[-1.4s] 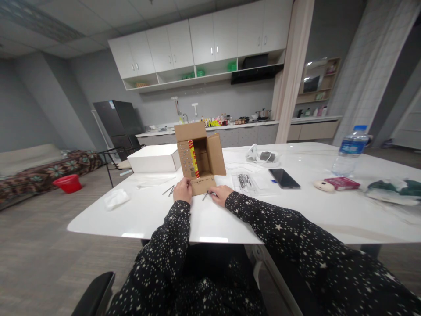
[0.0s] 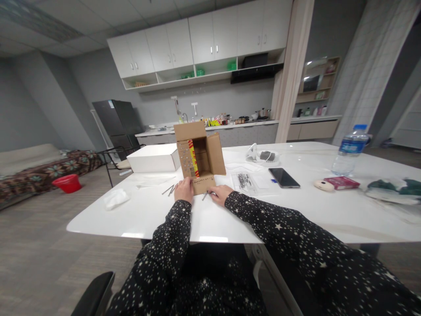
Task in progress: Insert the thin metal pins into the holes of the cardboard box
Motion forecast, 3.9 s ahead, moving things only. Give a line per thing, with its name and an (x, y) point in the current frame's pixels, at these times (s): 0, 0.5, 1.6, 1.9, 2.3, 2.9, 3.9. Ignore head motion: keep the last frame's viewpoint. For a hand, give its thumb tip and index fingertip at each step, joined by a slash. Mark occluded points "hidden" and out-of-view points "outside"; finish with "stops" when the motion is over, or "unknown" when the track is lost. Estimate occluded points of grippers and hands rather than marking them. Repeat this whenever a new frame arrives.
thin metal pin: (205, 196) (205, 196) hidden hidden hidden (205, 192) (202, 186)
left hand: (191, 184)/(193, 182) (191, 183)/(192, 178) (203, 189)/(203, 188) (205, 192)/(204, 193) (205, 194)/(204, 193) (205, 192)/(203, 193) (203, 188)/(204, 186)

